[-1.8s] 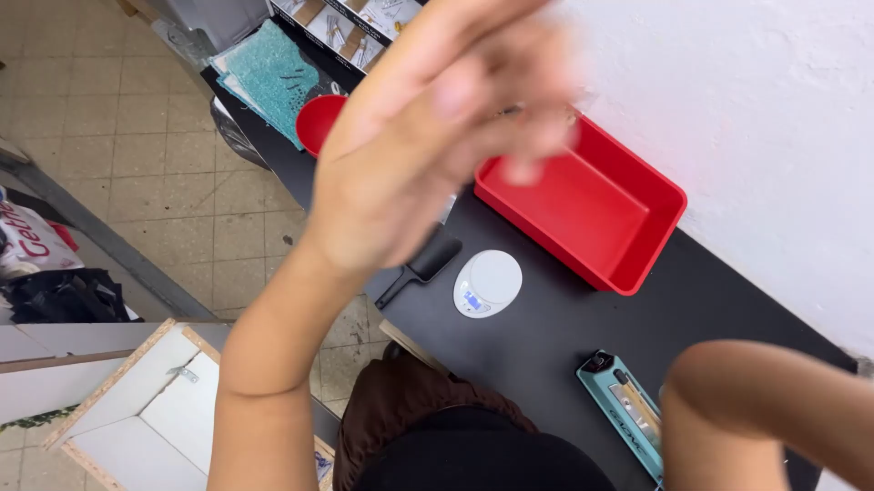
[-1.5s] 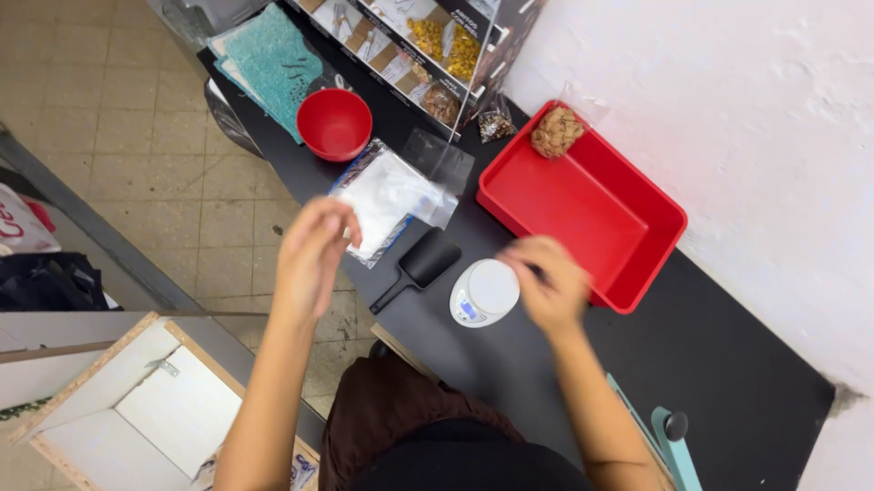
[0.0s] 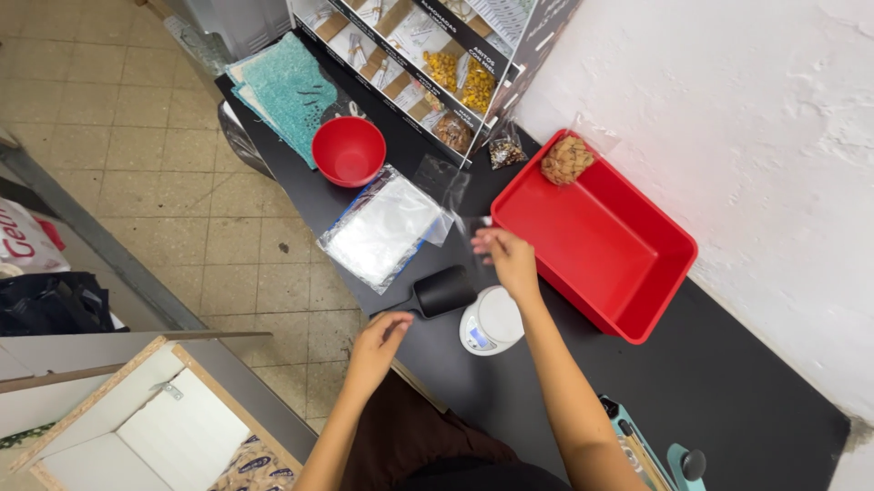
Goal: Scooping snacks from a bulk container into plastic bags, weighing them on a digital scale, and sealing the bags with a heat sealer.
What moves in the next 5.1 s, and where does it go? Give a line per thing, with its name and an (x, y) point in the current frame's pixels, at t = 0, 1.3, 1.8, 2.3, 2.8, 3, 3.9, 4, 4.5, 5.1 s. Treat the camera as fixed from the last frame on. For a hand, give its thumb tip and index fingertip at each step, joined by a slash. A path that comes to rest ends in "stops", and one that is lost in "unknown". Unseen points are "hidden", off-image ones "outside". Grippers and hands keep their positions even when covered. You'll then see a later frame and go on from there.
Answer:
small clear plastic bag: (472, 243) (405, 426) (303, 470) outside outside outside outside outside outside outside
left hand: (405, 323)/(413, 316) (393, 461)/(381, 472) (355, 490)/outside outside outside outside outside outside outside outside
right hand: (486, 237)/(477, 232) (454, 374)/(452, 380) outside outside outside outside outside outside outside outside

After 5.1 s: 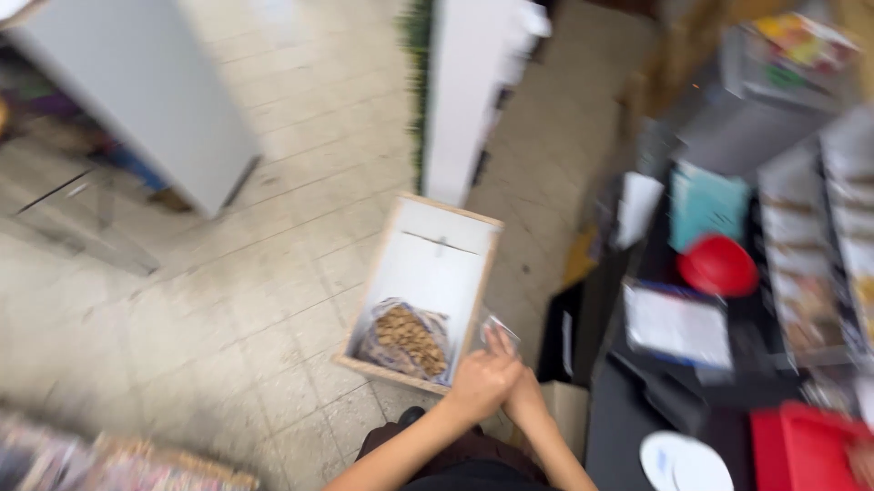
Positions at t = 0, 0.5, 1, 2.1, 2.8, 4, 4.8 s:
small clear plastic bag: (500, 337) (571, 344) (630, 375) (667, 387) (609, 390) (560, 405) (553, 391)
left hand: (515, 364)/(509, 367) (543, 385)/(542, 389) (588, 418)/(570, 424) (629, 440)/(632, 443) (605, 452)/(603, 437) (567, 427)/(566, 433) (548, 446)/(606, 420)
right hand: (486, 368)/(487, 334) (585, 359)/(571, 333) (667, 399)/(671, 355) (661, 400)/(710, 378) (622, 374)/(632, 355) (590, 403)/(591, 380) (601, 370)/(575, 347)

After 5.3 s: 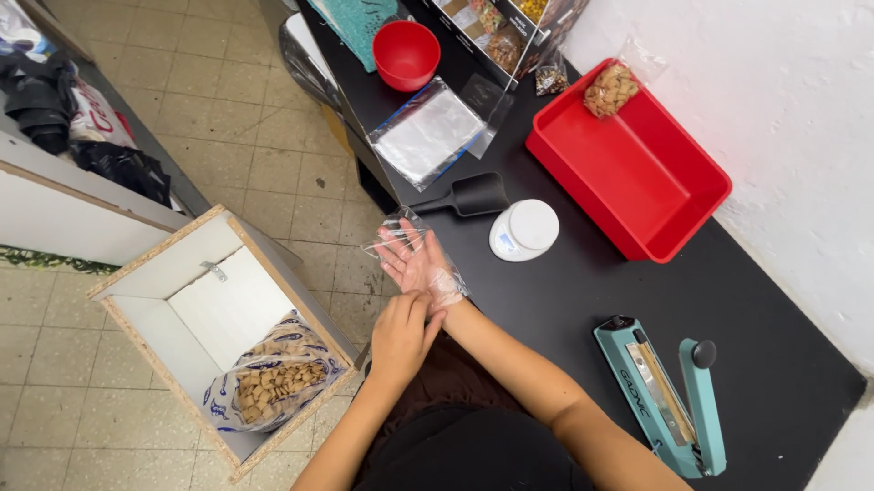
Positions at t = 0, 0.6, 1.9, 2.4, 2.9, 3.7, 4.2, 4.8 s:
small clear plastic bag: (414, 258) (417, 261) (410, 289) (402, 295) (388, 293) (346, 294) (337, 284) (352, 280)
left hand: (445, 317)/(431, 301) (393, 290)/(380, 280) (354, 291)/(358, 295) (349, 295)/(355, 304) (336, 294)/(342, 301) (322, 309)/(304, 298) (389, 319)/(365, 292) (367, 319)/(353, 303)
right hand: (435, 228)/(404, 217) (435, 225)/(407, 210) (421, 257)/(378, 255) (412, 266)/(375, 255) (403, 275)/(366, 265) (408, 276)/(381, 262) (389, 283)/(364, 272) (364, 308)/(358, 286)

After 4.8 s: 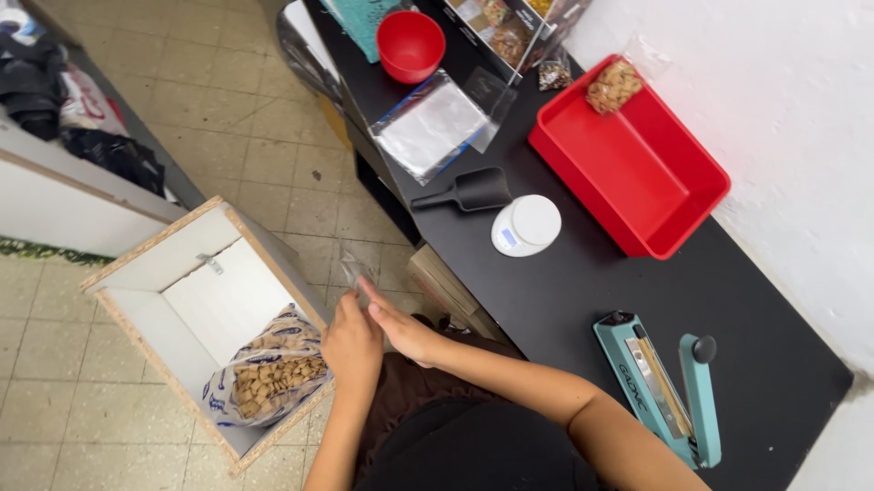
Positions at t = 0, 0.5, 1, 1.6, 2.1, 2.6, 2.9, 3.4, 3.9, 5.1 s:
small clear plastic bag: (355, 273) (359, 319) (338, 360) (318, 417) (283, 476) (283, 487) (266, 489) (305, 439) hidden hidden
black plastic scoop: (472, 191) (472, 191) (472, 191) (472, 184) (388, 252) (278, 401) (242, 393) (242, 382) (218, 367) (245, 375)
left hand: (369, 312)/(355, 296) (333, 324)/(337, 320) (326, 362)/(315, 363) (297, 425)/(292, 432) outside outside outside/(243, 484) (265, 417)/(247, 395) (275, 406)/(276, 407) (274, 419)/(270, 405)
right hand: (368, 301)/(361, 279) (370, 349)/(348, 330) (452, 209)/(447, 182) (457, 202)/(444, 191) (391, 252)/(382, 240) (305, 389)/(282, 390) (274, 393)/(256, 388) (277, 375)/(276, 375) (261, 341)/(233, 364) (268, 364)/(254, 356)

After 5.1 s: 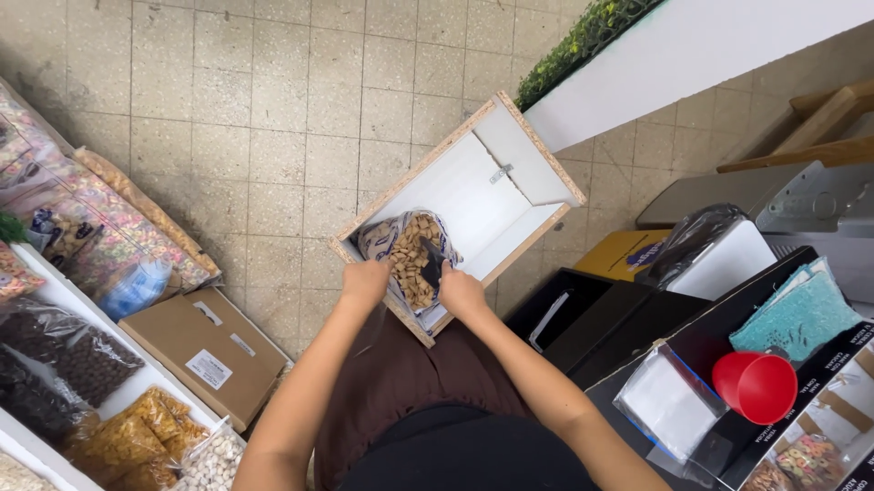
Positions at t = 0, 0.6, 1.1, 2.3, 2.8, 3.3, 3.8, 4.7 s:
black plastic scoop: (433, 266) (452, 266) (433, 269) (431, 265) (430, 268) (425, 261) (417, 265) (448, 273)
blue-printed bulk bag of brown snacks: (410, 256) (429, 255) (424, 264) (417, 265) (418, 266) (420, 265) (420, 266) (413, 256)
left hand: (379, 279)/(388, 270) (414, 272)/(413, 274) (393, 276)/(395, 275) (386, 271)/(387, 274) (381, 272)/(382, 276) (388, 272)/(390, 276) (381, 274)/(384, 275) (372, 281)/(380, 270)
right hand: (442, 285)/(444, 264) (472, 271)/(470, 267) (449, 273)/(448, 269) (445, 264)/(439, 259) (439, 264)/(436, 261) (442, 266)/(440, 264) (432, 259)/(427, 256) (487, 281)/(479, 274)

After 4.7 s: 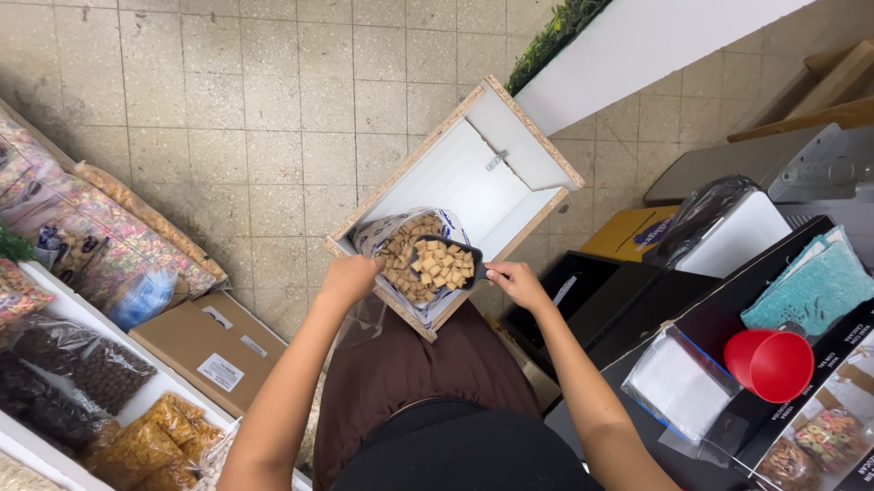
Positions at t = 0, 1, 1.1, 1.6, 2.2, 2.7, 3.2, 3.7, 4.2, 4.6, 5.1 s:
small clear plastic bag: (363, 321) (412, 242) (401, 240) (402, 259) (408, 247) (405, 249) (404, 253) (405, 259) (404, 259) stops
black plastic scoop: (448, 265) (477, 276) (477, 279) (469, 288) (459, 283) (455, 277) (451, 278) (451, 281) (472, 280) (456, 278) (437, 221)
left hand: (370, 277)/(378, 266) (404, 252)/(407, 243) (405, 254)/(408, 244) (424, 266)/(429, 258) (417, 280)/(430, 258) (412, 286)/(427, 256) (412, 284)/(425, 253) (410, 290)/(427, 255) (390, 274)/(404, 239) (375, 264)/(402, 234) (372, 271)/(393, 242)
right hand: (487, 271)/(479, 264) (514, 293)/(507, 284) (515, 294)/(510, 285) (508, 305)/(501, 295) (495, 302)/(489, 293) (491, 297)/(487, 289) (486, 296)/(484, 289) (478, 295)/(479, 292) (501, 302)/(506, 295) (477, 300)/(483, 290) (437, 247)/(440, 240)

